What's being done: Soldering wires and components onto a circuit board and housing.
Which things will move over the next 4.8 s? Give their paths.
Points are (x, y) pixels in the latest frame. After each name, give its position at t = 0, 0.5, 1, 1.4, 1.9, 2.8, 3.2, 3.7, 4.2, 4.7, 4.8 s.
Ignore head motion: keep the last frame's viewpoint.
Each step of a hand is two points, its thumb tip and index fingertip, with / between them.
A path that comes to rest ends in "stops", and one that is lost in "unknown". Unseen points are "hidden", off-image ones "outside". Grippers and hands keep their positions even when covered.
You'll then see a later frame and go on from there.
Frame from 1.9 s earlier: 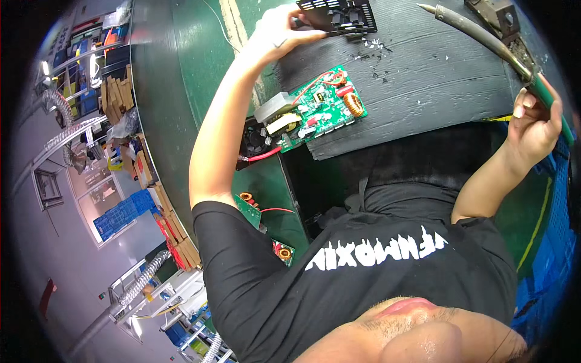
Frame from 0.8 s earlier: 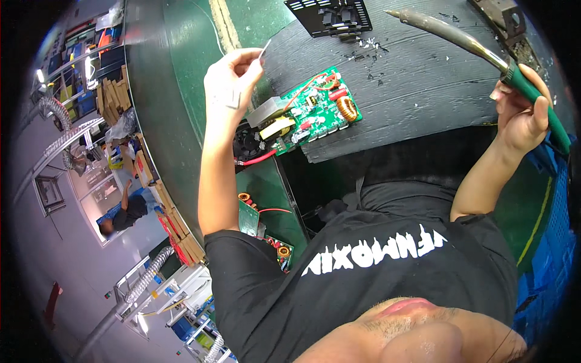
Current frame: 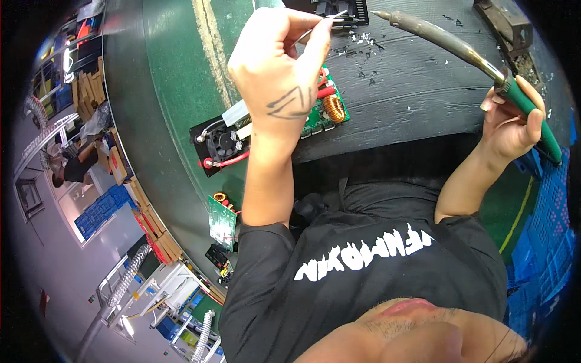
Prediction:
green-handled soldering iron: (486, 67) (478, 62) (472, 60) (469, 60) (468, 59) (468, 62) (476, 65) (477, 67) (469, 64) stops
silver solder wire: (327, 20) (348, 21) (345, 16) (346, 15) (344, 17) (318, 34) (333, 39) hidden hidden (336, 30) (331, 29)
left hand: (329, 31)/(320, 24) (333, 29)/(334, 20) (353, 12)/(346, 10) (353, 15)/(346, 10) (351, 14)/(345, 10) (307, 50)/(301, 41) (321, 57)/(323, 42) unknown
right hand: (540, 118)/(510, 69) (537, 109)/(505, 64) (532, 105)/(499, 60) (529, 102)/(497, 59) (528, 101)/(496, 58) (526, 102)/(494, 60) (534, 107)/(502, 64) (530, 105)/(500, 65) (526, 99)/(496, 60) stops

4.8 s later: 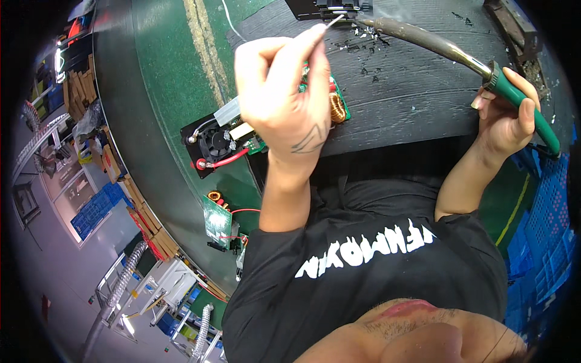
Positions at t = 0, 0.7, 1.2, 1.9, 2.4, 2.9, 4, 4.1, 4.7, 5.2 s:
green-handled soldering iron: (474, 64) (484, 63) (485, 62) (485, 62) (482, 64) (482, 70) (485, 73) (483, 72) (479, 73) (479, 69)
silver solder wire: (330, 24) (229, 44) stops
green circuit board with fan: (249, 135) (249, 135) (249, 135) (259, 125) (251, 130) (255, 106) (278, 103) stops
black vented socket panel: (332, 7) (332, 7) (332, 7) (332, 7) (332, 7) (332, 7) outside (321, 1) (314, 6) (317, 5)
thin red lead wire: hidden (302, 80) (298, 72) (323, 35) (326, 13) (347, 38) (362, 33) stops
left hand: (315, 46)/(319, 29) (291, 92)/(292, 68) (281, 98)/(277, 82) (316, 41)/(314, 36) (318, 18)/(306, 13) (336, 48)/(332, 36) (356, 42)/(349, 38) (356, 43)/(349, 39) (352, 45)/(342, 38) (352, 41)/(342, 31)
right hand: (531, 105)/(501, 63) (539, 111)/(510, 65) (538, 110)/(509, 64) (540, 109)/(512, 64) (543, 113)/(516, 70) (549, 132)/(525, 83) (553, 137)/(526, 83) (551, 137)/(524, 82) (546, 130)/(520, 81) (543, 119)/(515, 78)

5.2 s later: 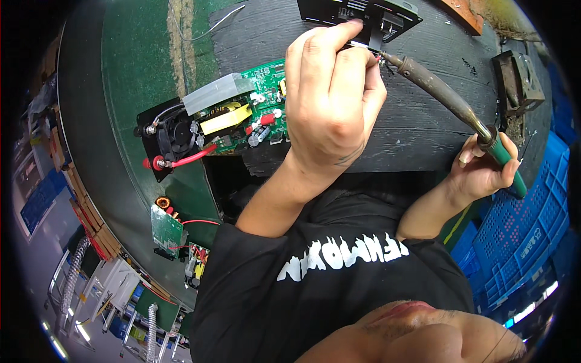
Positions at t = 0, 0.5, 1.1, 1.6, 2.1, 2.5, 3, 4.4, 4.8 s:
green-handled soldering iron: (468, 115) (467, 119) (472, 118) (466, 120) (477, 124) (479, 127) stops
thin red lead wire: (378, 58) (379, 54) (376, 55) (374, 56) (375, 57) (376, 60) (373, 56) (359, 45) (359, 45)
thin red lead wire: (350, 91) (350, 91) (350, 91) (350, 91) (350, 91) (350, 91) (350, 91) (350, 91) (336, 80)
right hand: (517, 173)/(501, 132) (517, 190)/(505, 144) (519, 190)/(509, 143) (516, 192)/(504, 143) (520, 195)/(512, 149) (520, 196)/(513, 151) (521, 196)/(512, 152) stops

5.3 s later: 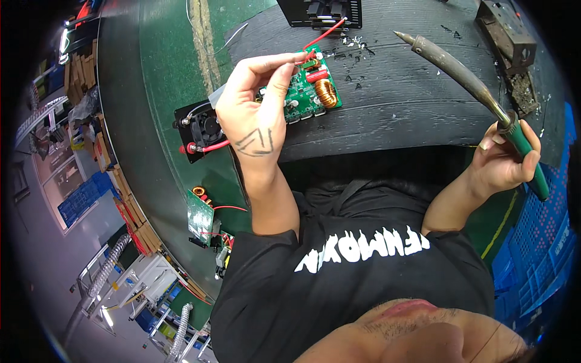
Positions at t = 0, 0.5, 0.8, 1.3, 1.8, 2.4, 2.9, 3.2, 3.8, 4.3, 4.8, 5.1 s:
green-handled soldering iron: (486, 98) (479, 99) (471, 81) (462, 80) (458, 80) (450, 85) (455, 85) (454, 84) (469, 90) (458, 91) (450, 88) (450, 88)
thin red lead wire: (325, 34) (325, 34) (331, 34) (338, 32) (339, 33) (338, 33) (338, 34) (337, 34) (336, 41) stops
left hand: (287, 64)/(286, 55) (307, 37)/(300, 23) (339, 38)/(332, 25) (337, 40)/(330, 29) (338, 40)/(329, 29) (337, 40)/(328, 32) (338, 41)/(328, 33) (338, 41)/(327, 33) (348, 34)/(335, 36) stops
right hand: (538, 162)/(519, 116) (534, 160)/(515, 113) (531, 137)/(507, 93) (532, 140)/(507, 94) (526, 141)/(501, 95) (508, 147)/(496, 108) (517, 145)/(500, 105) (518, 149)/(501, 106) (524, 154)/(510, 112) (516, 144)/(499, 105) (511, 139)/(492, 99) (510, 137)/(491, 99)

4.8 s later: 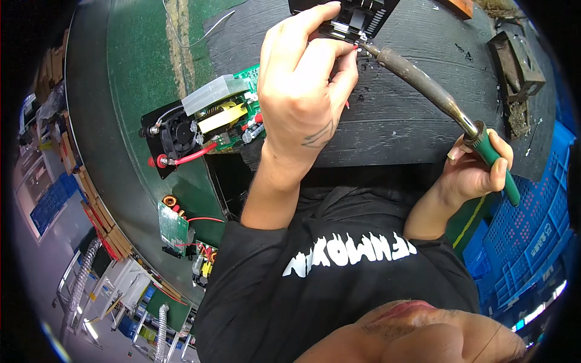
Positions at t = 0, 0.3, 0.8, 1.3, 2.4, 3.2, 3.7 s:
green-handled soldering iron: (454, 109) (453, 108) (453, 108) (454, 110) (460, 112) (465, 112) hidden
thin red lead wire: (355, 47) (355, 48) (355, 47) (355, 47) (339, 54) (315, 57) (315, 57)
thin red lead wire: (347, 104) (347, 104) (347, 104) (347, 104) (347, 104) (347, 104) (327, 55)
left hand: (365, 37)/(356, 40) (366, 36)/(358, 39) (366, 39)/(358, 39) (365, 37)/(357, 40) (354, 49)/(350, 41) (336, 59)/(348, 67) (334, 66)/(338, 43)

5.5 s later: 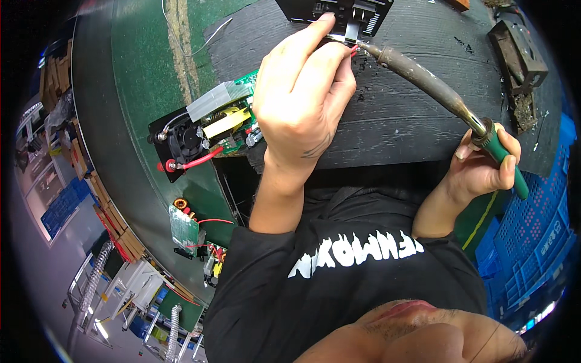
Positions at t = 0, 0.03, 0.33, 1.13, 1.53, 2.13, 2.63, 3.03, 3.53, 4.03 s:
green-handled soldering iron: (459, 107) (459, 107) (458, 107) (455, 109) (456, 110) (458, 110) (462, 109) (463, 106) (467, 102) (474, 90)
thin red lead wire: (354, 51) (354, 51) (353, 52) (354, 52) (354, 53) (353, 55) (352, 54) (351, 55) (348, 54) (333, 56)
left hand: (341, 60)/(340, 47) (341, 60)/(340, 46) (344, 62)/(341, 43) (346, 62)/(344, 43) (346, 62)/(343, 43) (341, 67)/(340, 48) (341, 66)/(339, 49) (340, 65)/(337, 49) (337, 58)/(335, 45) (313, 97)/(281, 44)
right hand: (515, 170)/(503, 126) (515, 170)/(503, 126) (513, 170)/(502, 127) (507, 171)/(500, 134) (504, 174)/(499, 137) (508, 175)/(503, 136) (512, 174)/(507, 133) (513, 171)/(508, 130) (514, 161)/(505, 125) (511, 141)/(500, 107)

